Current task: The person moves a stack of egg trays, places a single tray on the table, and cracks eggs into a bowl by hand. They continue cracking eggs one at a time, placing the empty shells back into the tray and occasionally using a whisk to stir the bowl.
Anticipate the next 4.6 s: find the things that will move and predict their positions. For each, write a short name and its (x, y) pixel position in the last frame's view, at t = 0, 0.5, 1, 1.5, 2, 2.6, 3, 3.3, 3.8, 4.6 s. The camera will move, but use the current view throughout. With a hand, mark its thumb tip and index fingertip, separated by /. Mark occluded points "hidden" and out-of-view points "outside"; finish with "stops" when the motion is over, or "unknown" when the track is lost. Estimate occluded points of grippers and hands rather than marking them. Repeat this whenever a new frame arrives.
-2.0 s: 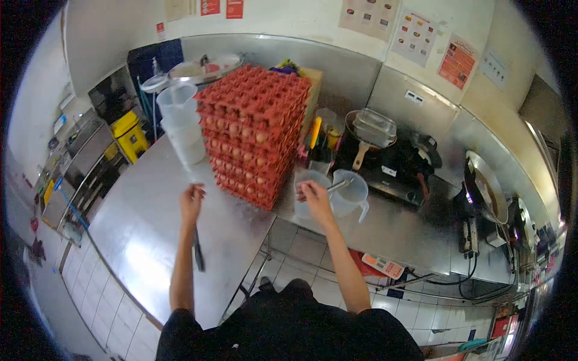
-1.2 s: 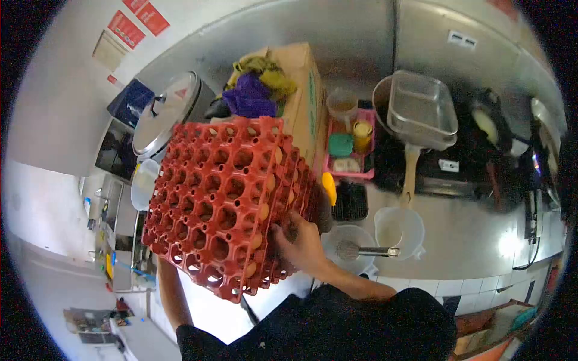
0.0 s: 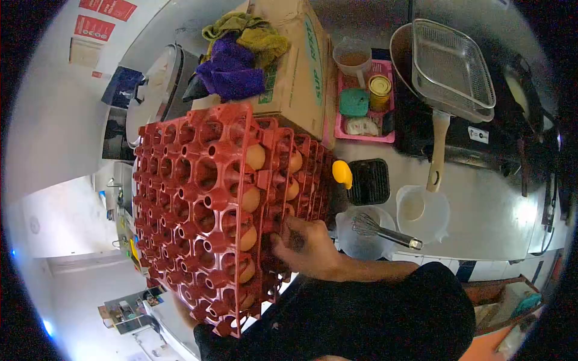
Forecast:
empty red egg tray: (191, 212) (155, 287) (218, 336) (260, 311) (244, 300) (237, 308) (232, 314) (217, 327) (212, 275) (210, 249)
red tray of eggs: (217, 218) (186, 289) (221, 336) (260, 313) (245, 305) stops
black-handled knife: (268, 283) (268, 283) (268, 283) (268, 283) (268, 283) (257, 257) (279, 251) (281, 251) (302, 265) (267, 238)
right hand: (273, 241)/(285, 239) (239, 289)/(249, 284) (246, 320)/(247, 317) (271, 298)/(270, 292) (256, 281)/(254, 276) (263, 276)/(256, 270) (265, 260)/(267, 253) (265, 266)/(268, 256) (301, 290)/(297, 280) (309, 290)/(309, 285)

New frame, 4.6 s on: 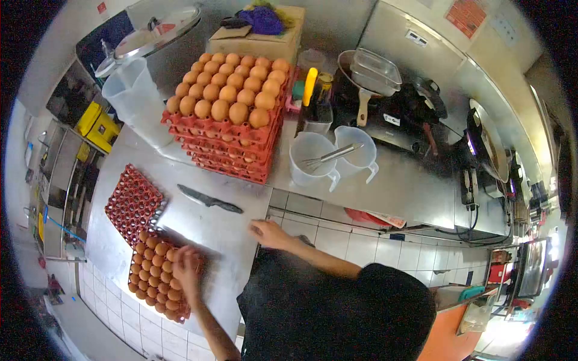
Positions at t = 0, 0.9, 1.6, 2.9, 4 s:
wide clear plastic jug: (312, 159) (300, 169) (221, 260) (226, 272) (221, 277)
clear plastic measuring jug: (355, 150) (351, 148) (237, 212) (201, 208) (201, 208)
metal whisk: (330, 156) (321, 166) (238, 269) (229, 254) (221, 247)
brown egg: (180, 273) (180, 273) (180, 273) (180, 273) (186, 309)
left hand: (186, 251)/(187, 246) (316, 197)/(313, 196) (237, 286)/(231, 286) (216, 297)/(209, 294) (185, 310)/(178, 311)
right hand: (251, 231)/(250, 227) (363, 178)/(368, 161) (257, 235)/(258, 227) (233, 252)/(218, 245) (181, 269)/(174, 260)

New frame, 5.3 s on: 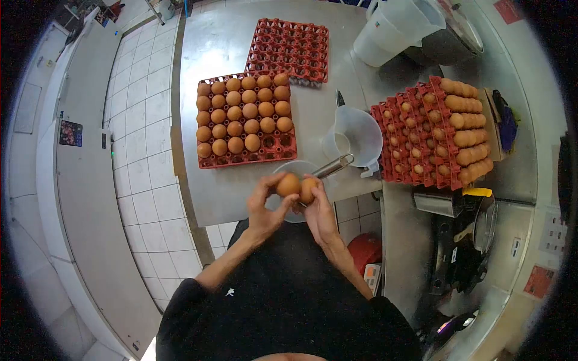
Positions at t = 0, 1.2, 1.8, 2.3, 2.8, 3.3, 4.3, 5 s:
brown egg: (288, 186) (292, 191) (293, 141) (289, 141) stops
brown egg: (309, 189) (316, 200) (301, 165) (332, 195) (315, 199) (298, 175) (305, 194) (292, 194)
brown egg: (253, 143) (253, 143) hidden hidden (250, 145) (272, 165) (283, 198) (272, 199)
left hand: (295, 194)/(282, 172) (286, 200)/(295, 178) (278, 143)/(276, 126) (286, 148)/(292, 139) (252, 141)/(256, 132) (283, 173)/(261, 157) (293, 201)/(299, 181) (282, 204)/(285, 180)
right hand: (313, 184)/(303, 174) (308, 199)/(305, 178) (288, 163)/(303, 137) (316, 192)/(318, 186) (298, 196)/(306, 191) (309, 167)/(297, 157) (299, 201)/(300, 181) (304, 205)/(294, 174)

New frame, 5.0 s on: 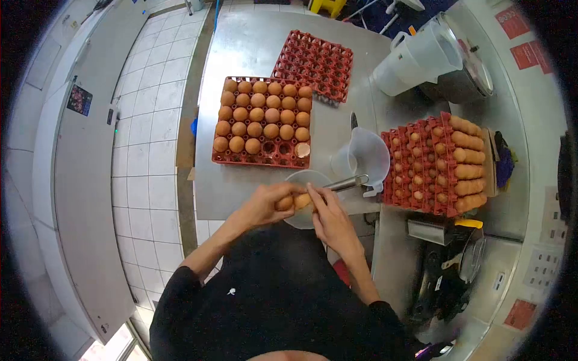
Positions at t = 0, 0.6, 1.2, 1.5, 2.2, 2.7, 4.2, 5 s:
brown egg: (303, 200) (285, 149) stops
brown egg: (284, 202) (266, 153) (225, 179) (238, 163) (301, 182) (310, 196) (269, 146) (269, 146)
brown egg: (253, 146) (252, 145) (252, 144) (294, 151) (321, 199) (326, 208) hidden (315, 194)
brown egg: (237, 144) (237, 144) (237, 144) (237, 144) (237, 144) (237, 144) (238, 144) (290, 178)
left hand: (294, 208)/(301, 186) (272, 153)/(264, 138) (228, 175)/(219, 167) (249, 165)/(228, 144) (311, 188)/(306, 167) (309, 202)/(311, 180) (231, 147)/(239, 132) (304, 188)/(286, 165)
right hand: (314, 212)/(311, 181) (288, 151)/(288, 126) (251, 151)/(250, 131) (301, 145)/(286, 136) (327, 193)/(323, 182) (311, 205)/(315, 184) (234, 359)/(232, 341) (326, 184)/(318, 176)

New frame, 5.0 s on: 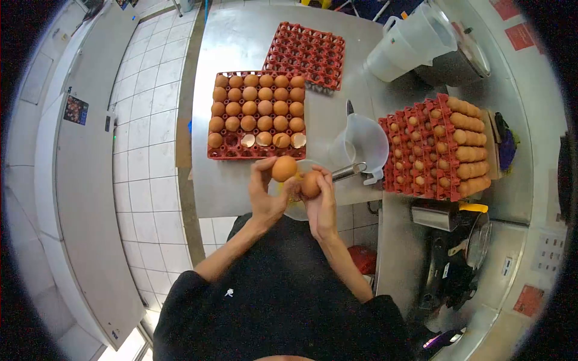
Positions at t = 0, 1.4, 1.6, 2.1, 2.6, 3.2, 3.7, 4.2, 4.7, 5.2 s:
brown egg: (311, 184) (325, 199) (326, 196) (297, 184) (302, 188) (314, 187) (338, 199) (333, 200) (299, 184) (300, 187)
brown egg: (284, 169) (307, 189) (304, 190) (247, 140) stops
brown egg: (215, 140) (215, 140) (215, 140) (214, 140) (213, 139) (301, 178) (320, 192) (317, 192) (280, 178) (230, 140)
left hand: (299, 178)/(279, 156) (300, 199)/(307, 175) (303, 199)/(303, 174) (251, 141)/(238, 117) (214, 139)/(208, 127) (307, 187)/(293, 163) (326, 201)/(319, 180) (313, 205)/(317, 183) (290, 185)/(282, 160) (215, 132)/(214, 113)
right hand: (322, 173)/(313, 166) (321, 192)/(317, 171) (313, 192)/(312, 170) (284, 174)/(283, 174) (307, 178)/(298, 170) (318, 173)/(308, 163) (330, 201)/(328, 177) (326, 201)/(325, 177) (285, 178)/(280, 163) (306, 166)/(299, 166)

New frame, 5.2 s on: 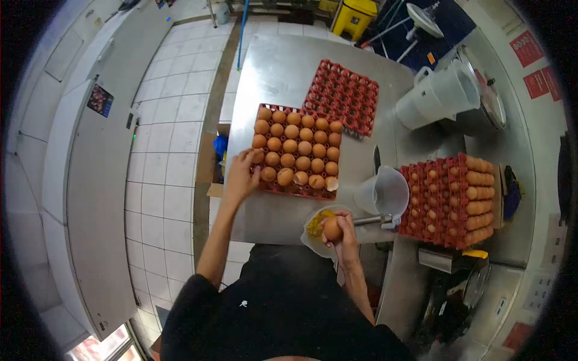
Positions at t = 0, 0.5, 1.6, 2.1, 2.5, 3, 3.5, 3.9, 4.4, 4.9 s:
brown egg: (332, 229) (342, 226) (342, 236) (339, 230) (335, 229) (255, 173) stops
brown egg: (257, 156) (289, 187) (324, 244) (320, 235) (315, 232) (244, 182) (249, 185) (268, 188) (344, 230) (330, 239)
brown egg: (272, 159) (272, 159) (272, 159) (272, 159) (272, 159) (272, 158) (272, 158) (313, 178) (356, 230) (351, 237)
left hand: (256, 165)/(259, 147) (304, 196)/(283, 182) (345, 245)/(348, 225) (338, 237)/(336, 219) (328, 234)/(335, 217) (255, 179)/(246, 163) (255, 181)/(248, 168) (279, 195)/(267, 172) (358, 239)/(358, 218) (346, 241)/(350, 220)
right hand: (342, 213)/(335, 211) (354, 218)/(343, 210) (347, 236)/(344, 219) (340, 239)/(342, 218) (346, 239)/(344, 216) (266, 175)/(260, 154) (264, 158)/(271, 143) (324, 175)/(309, 162) (367, 229)/(355, 218) (363, 231)/(352, 224)

